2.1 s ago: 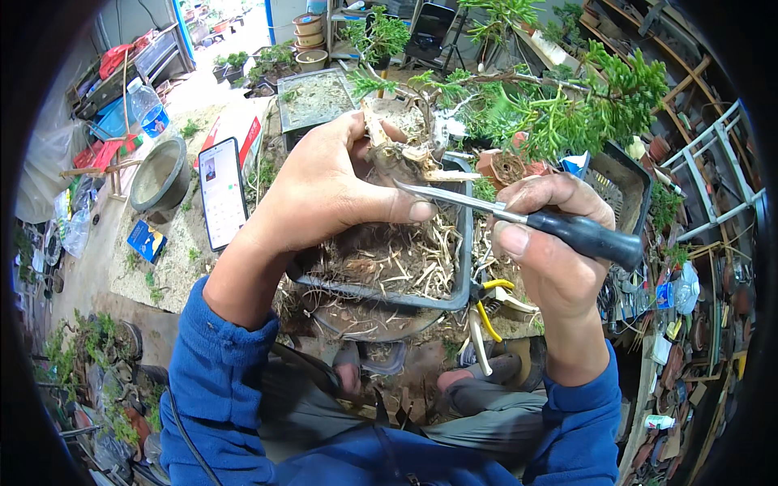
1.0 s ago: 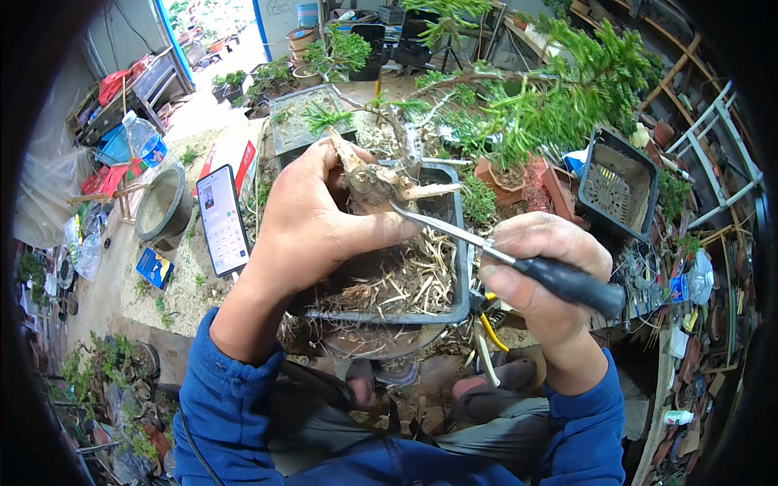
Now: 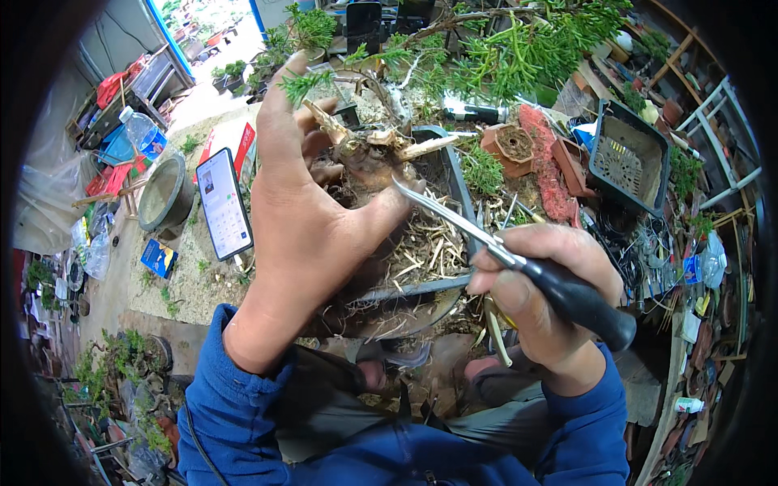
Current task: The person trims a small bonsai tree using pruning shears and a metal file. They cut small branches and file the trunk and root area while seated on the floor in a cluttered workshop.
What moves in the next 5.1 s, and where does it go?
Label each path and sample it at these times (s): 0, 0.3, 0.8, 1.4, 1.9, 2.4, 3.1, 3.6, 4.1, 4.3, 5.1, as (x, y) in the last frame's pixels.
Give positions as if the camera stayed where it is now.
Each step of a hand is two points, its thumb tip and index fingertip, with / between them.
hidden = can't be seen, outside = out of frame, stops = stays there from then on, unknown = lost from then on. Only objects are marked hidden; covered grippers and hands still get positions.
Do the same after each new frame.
black-handled metal carving tool: (525, 266) (533, 240) (520, 312) (530, 262) (558, 273) (550, 246) (528, 244) (488, 310) (488, 312) (480, 316) (492, 306)
bonsai tree in dark rectangular pot: (374, 176) (381, 164) (384, 171) (412, 205) (411, 194) (413, 195) (400, 190) (380, 193) (397, 201) (395, 191) (400, 204)
round dark turntable: (383, 318) (389, 317) (398, 326) (413, 332) (410, 327) (408, 325) (401, 320) (377, 322) (385, 323) (384, 325) (390, 320)
left hand: (394, 182)/(313, 79) (421, 183)/(369, 117) (450, 223)/(439, 107) (464, 170)/(419, 117) (438, 167)/(409, 109) (424, 164)/(396, 111) (431, 171)/(395, 125) (418, 200)/(408, 156) (423, 179)/(410, 125) (422, 179)/(399, 117) (417, 186)/(403, 147)
right hand: (478, 296)/(501, 250) (492, 253)/(505, 212) (500, 321)/(522, 292) (490, 267)/(512, 222) (504, 249)/(497, 212) (519, 237)/(502, 202) (564, 288)/(509, 211) (452, 325)/(460, 262) (443, 305)/(456, 265) (440, 297)/(443, 266) (466, 297)/(466, 277)

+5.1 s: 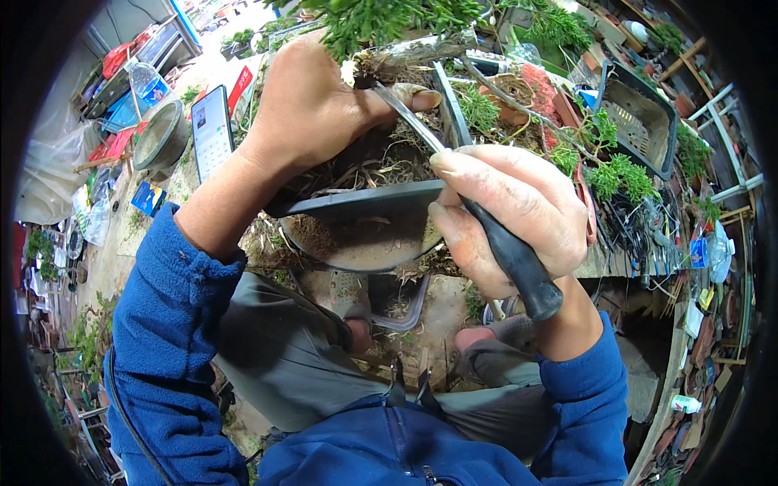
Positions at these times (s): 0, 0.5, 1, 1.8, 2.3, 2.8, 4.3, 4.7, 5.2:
black-handled metal carving tool: (477, 213) (462, 220) (427, 172) (420, 187) (449, 207) (537, 165) (462, 145) (477, 174) (524, 178)
bonsai tree in dark rectangular pot: (383, 122) (372, 125) (374, 118) (375, 117) (362, 116) (379, 131) (368, 123) (372, 117) (382, 136)
left hand: (401, 100)/(390, 68) (401, 102)/(388, 84) (376, 88)/(371, 77) (370, 92)/(378, 56) (350, 105)/(357, 32) (403, 82)/(382, 42) (397, 80)/(402, 37) (388, 146)/(402, 61) (401, 82)/(362, 74)
right hand: (447, 207)/(443, 165) (475, 248)/(425, 190) (414, 198)/(397, 141) (427, 229)/(417, 154) (449, 238)/(426, 178) (474, 152)/(437, 136) (465, 177)/(434, 114) (478, 203)/(447, 139) (457, 146)/(417, 119)

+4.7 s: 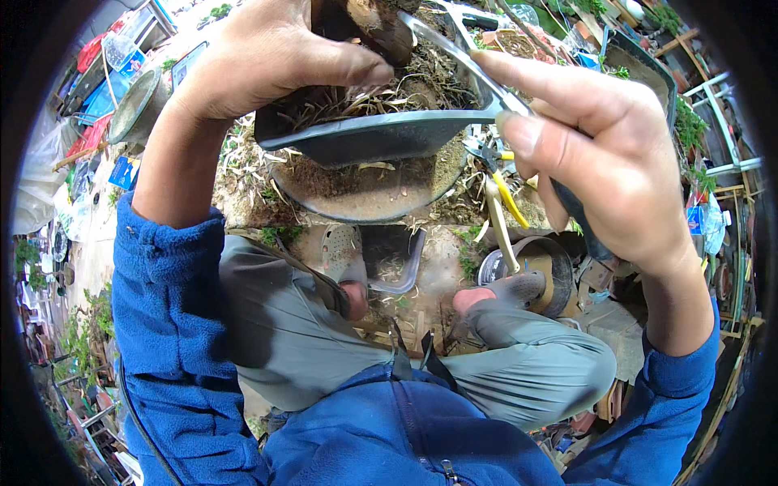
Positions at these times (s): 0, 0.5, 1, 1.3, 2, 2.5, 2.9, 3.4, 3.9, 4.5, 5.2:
black-handled metal carving tool: (511, 102) (566, 104) (560, 119) (483, 87) (483, 95) (487, 119) (519, 127) (567, 77) (563, 74) (486, 79) (481, 70)
bonsai tree in dark rectangular pot: (383, 49) (391, 71) (397, 67) (392, 68) (385, 51) (381, 60) (376, 76) (388, 66) (395, 60) (395, 68) (377, 56)
left hand: (405, 74)/outside (414, 17)/(371, 8) (424, 14)/outside (445, 14)/outside outside (421, 19)/outside (426, 53)/outside (439, 7)/outside (440, 7)/(408, 3) (458, 10)/outside (422, 14)/outside
right hand: (514, 130)/(473, 67) (500, 62)/(444, 42) (505, 55)/(444, 36) (482, 107)/(442, 48) (480, 118)/(451, 54) (491, 146)/(464, 73) (527, 139)/(485, 73) (507, 68)/(450, 42) (495, 50)/(447, 34) (491, 92)/(452, 42) (489, 84)/(444, 25)

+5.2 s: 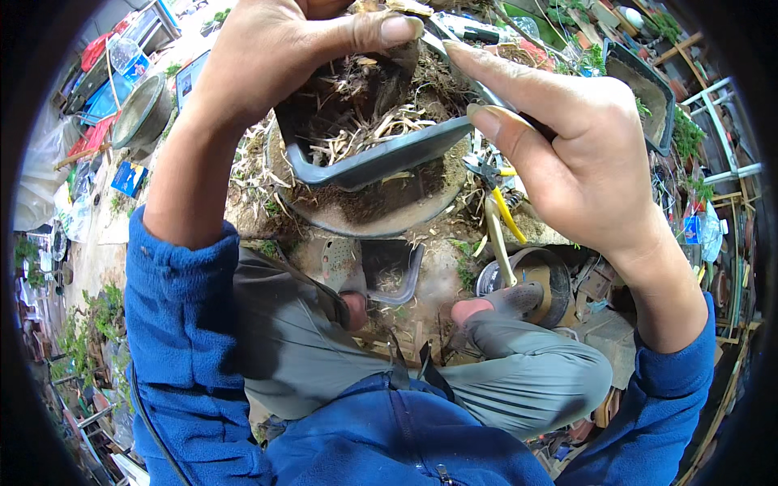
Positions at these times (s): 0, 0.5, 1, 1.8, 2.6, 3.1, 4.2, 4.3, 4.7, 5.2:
black-handled metal carving tool: (484, 94) (505, 105) (566, 108) (473, 101) (475, 111) (486, 114) (469, 117) (471, 117) (468, 120) (427, 59)
bonsai tree in dark rectangular pot: (383, 75) (390, 91) (398, 83) (395, 86) (390, 86) (387, 90) (393, 89) stops
left hand: (429, 36)/(411, 4) (444, 57)/(406, 18) (462, 24)/(427, 2) (465, 30)/(433, 10) (457, 39)/(426, 21) (448, 42)/(417, 24) (449, 54)/(405, 29) (452, 54)/(407, 28) (459, 47)/(417, 22) (447, 49)/(421, 21)
right hand: (491, 107)/(450, 48) (500, 121)/(457, 64) (506, 93)/(453, 59) (486, 123)/(448, 62) (475, 133)/(448, 70) (484, 133)/(450, 63) (466, 127)/(443, 66) (466, 129)/(444, 68) (466, 138)/(444, 77) (461, 140)/(436, 76)

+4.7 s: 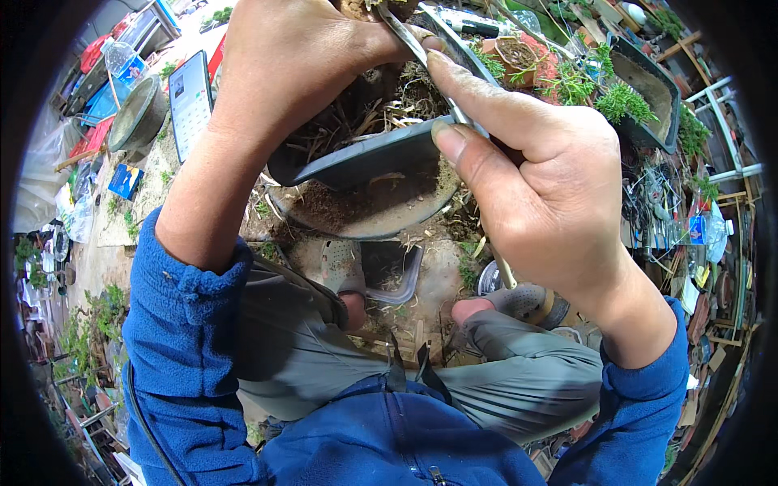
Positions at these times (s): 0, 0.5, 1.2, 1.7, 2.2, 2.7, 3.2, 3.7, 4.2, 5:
black-handled metal carving tool: (459, 114) (414, 51) (435, 72) (468, 129) (499, 72) (470, 81) (470, 91) (488, 106) (508, 116) (518, 120)
bonsai tree in dark rectangular pot: (379, 85) (381, 84) (371, 73) (366, 83) (378, 75) (365, 74) (364, 70) (363, 35) (383, 63) (381, 23)
round dark turntable: (362, 215) (362, 215) (353, 214) (352, 215) (355, 214) (347, 210) (342, 211) (341, 211) (338, 213) (353, 202)
left hand: (449, 37)/(405, 13) (436, 40)/(408, 11) (424, 30)/(406, 1) (417, 69)/(413, 4) (418, 15)/outside (420, 26)/outside (412, 40)/outside (403, 66)/outside (419, 12)/outside (399, 49)/(389, 8)
right hand: (457, 134)/(432, 69) (454, 136)/(424, 68) (462, 153)/(448, 89) (463, 154)/(450, 80) (514, 91)/(462, 38) (488, 111)/(452, 51) (479, 124)/(450, 58) (512, 166)/(491, 101) (520, 116)/(474, 69) (509, 74)/(454, 54)

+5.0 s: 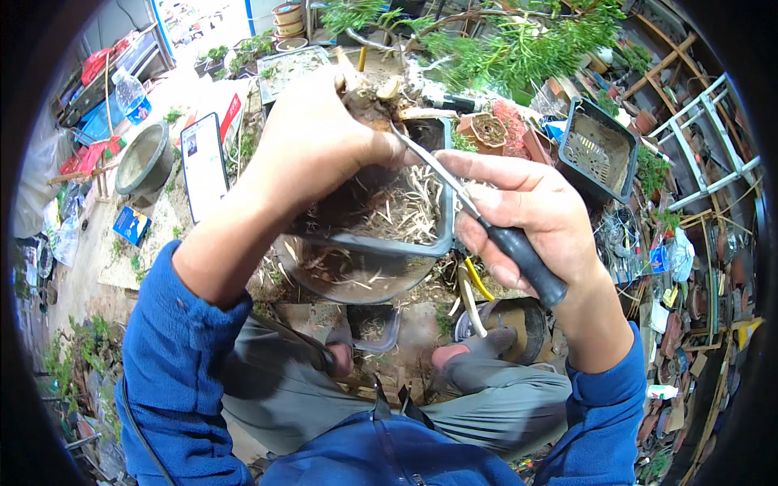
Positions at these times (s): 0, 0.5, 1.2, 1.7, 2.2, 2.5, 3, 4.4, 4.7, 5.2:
black-handled metal carving tool: (484, 221) (477, 221) (480, 220) (481, 215) (448, 238) (467, 215) (468, 239) (441, 203) (468, 215) (476, 204)
bonsai tree in dark rectangular pot: (383, 128) (373, 113) (369, 117) (370, 109) (369, 110) (369, 112) (369, 112) (380, 119) stops
left hand: (397, 155)/(389, 110) (407, 155)/(370, 100) (425, 155)/(361, 92) (400, 143)/(342, 87) (415, 139)/(346, 86) (397, 137)/(339, 98) (413, 140)/(338, 82) (411, 140)/(407, 83) (438, 148)/(441, 80) (422, 162)/(412, 96)
right hand: (479, 193)/(439, 161) (474, 195)/(433, 165) (475, 188)/(432, 157) (472, 175)/(428, 151) (440, 198)/(414, 162) (463, 175)/(424, 152) (468, 211)/(452, 169) (439, 215)/(431, 165) (465, 206)/(434, 167) (475, 192)/(436, 162)

